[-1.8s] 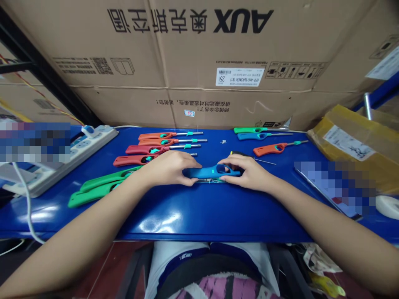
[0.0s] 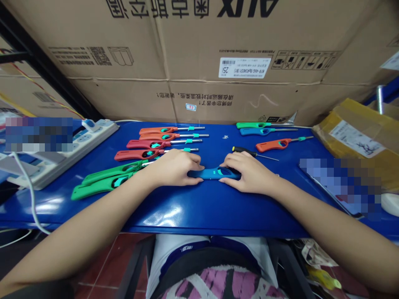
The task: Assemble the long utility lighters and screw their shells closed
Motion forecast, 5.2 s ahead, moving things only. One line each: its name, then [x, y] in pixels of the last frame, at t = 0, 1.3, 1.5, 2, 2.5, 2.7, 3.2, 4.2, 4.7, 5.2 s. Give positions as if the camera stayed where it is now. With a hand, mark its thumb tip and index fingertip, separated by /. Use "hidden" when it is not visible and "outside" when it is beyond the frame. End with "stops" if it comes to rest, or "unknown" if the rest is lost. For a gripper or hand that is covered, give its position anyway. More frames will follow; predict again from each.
blue utility lighter: [216, 174] [217, 161] [216, 159] [216, 165] [210, 147] [211, 150] [214, 153] [217, 160] [219, 167] [222, 169]
left hand: [201, 180]/[202, 174] [207, 152]/[213, 153] [210, 153]/[216, 153] [213, 170]/[221, 163] [201, 150]/[201, 145] [205, 152]/[204, 149] [209, 151]/[207, 153] [208, 151]/[211, 160] [207, 172]/[213, 161] [205, 175]/[209, 166]
right hand: [221, 181]/[221, 171] [227, 172]/[221, 154] [229, 167]/[220, 153] [226, 167]/[224, 163] [252, 150]/[251, 149] [244, 155]/[244, 154] [238, 159]/[234, 156] [237, 163]/[235, 165] [241, 168]/[241, 169] [241, 154]/[241, 149]

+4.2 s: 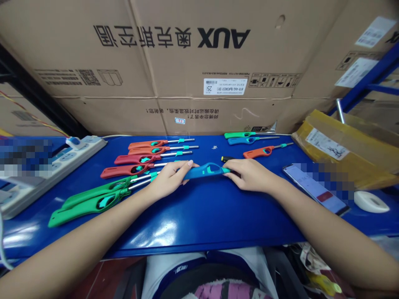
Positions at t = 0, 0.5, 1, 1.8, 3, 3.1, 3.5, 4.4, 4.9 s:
blue utility lighter: [207, 171] [210, 178] [212, 180] [216, 183] [228, 186] stops
black and yellow screwdriver: [228, 159] [228, 159] [233, 160] [226, 161] [228, 153] [229, 153] [229, 154] [215, 160] [217, 161]
tiny screw: hidden hidden hidden hidden [206, 175] [206, 176] [206, 178] [208, 185] hidden
left hand: [196, 164]/[201, 172] [198, 184]/[203, 172] [196, 187]/[200, 178] [201, 190]/[206, 182] [208, 180]/[208, 179] [207, 180]/[207, 181] [208, 181]/[209, 182] [206, 188]/[206, 190] [213, 199]/[214, 178]
right hand: [226, 173]/[225, 175] [230, 177]/[230, 178] [230, 164]/[230, 159] [223, 162]/[215, 155] [241, 143]/[238, 148] [242, 143]/[238, 147] [241, 144]/[239, 148] [230, 164]/[232, 158] [234, 162]/[236, 158]

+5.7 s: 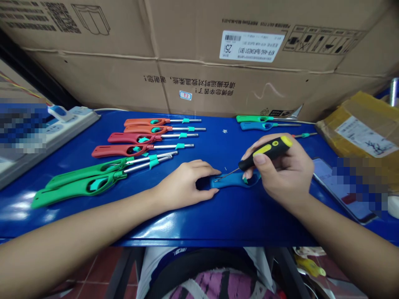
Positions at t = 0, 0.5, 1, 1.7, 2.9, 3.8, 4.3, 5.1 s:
black and yellow screwdriver: [259, 154] [256, 157] [256, 156] [238, 143] [240, 153] [244, 153] [240, 150] [240, 156]
right hand: [252, 155]/[256, 149] [248, 158]/[251, 152] [246, 161]/[251, 152] [223, 151]/[224, 134] [235, 154]/[228, 125] [231, 158]/[232, 124] [241, 146]/[231, 114] [236, 158]/[229, 129]

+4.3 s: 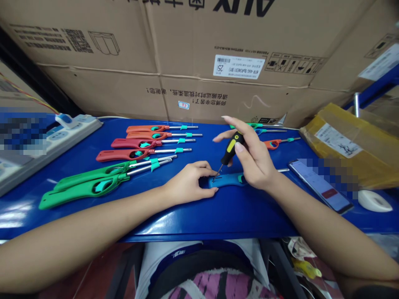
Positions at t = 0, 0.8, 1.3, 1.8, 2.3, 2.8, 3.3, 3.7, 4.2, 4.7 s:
black and yellow screwdriver: [231, 150] [231, 155] [237, 155] [232, 153] [230, 153] [234, 158] [232, 153] [230, 154] [225, 155] [230, 156]
right hand: [232, 147]/[223, 122] [228, 157]/[222, 134] [226, 156]/[224, 141] [232, 154]/[224, 127] [226, 154]/[223, 134] [229, 155]/[221, 144] [233, 156]/[222, 128] [237, 149]/[220, 132] [230, 156]/[218, 137] [220, 164]/[218, 143]

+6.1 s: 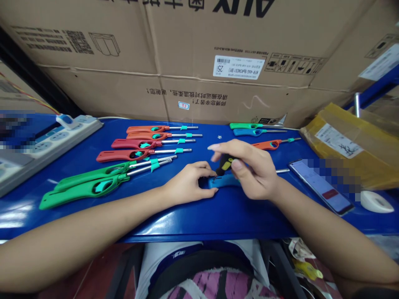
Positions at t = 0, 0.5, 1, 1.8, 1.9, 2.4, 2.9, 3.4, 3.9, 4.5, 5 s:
black and yellow screwdriver: [226, 164] [228, 159] [228, 160] [227, 157] [226, 156] [226, 159] [226, 156] [226, 161] [231, 158] [227, 159] [226, 159]
right hand: [231, 164]/[212, 151] [223, 163]/[216, 148] [228, 161]/[217, 143] [231, 156]/[217, 137] [230, 157]/[215, 137] [225, 160]/[216, 145] [226, 154]/[218, 142] [219, 165]/[212, 154] [220, 162]/[215, 149] [227, 160]/[215, 149] [223, 162]/[216, 144]

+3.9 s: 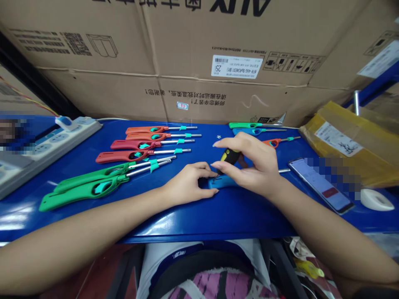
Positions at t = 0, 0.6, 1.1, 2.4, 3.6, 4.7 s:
right hand: [218, 162]/[213, 149] [226, 160]/[213, 149] [222, 162]/[214, 144] [223, 156]/[211, 146] [227, 160]/[209, 146] [216, 172]/[214, 160]

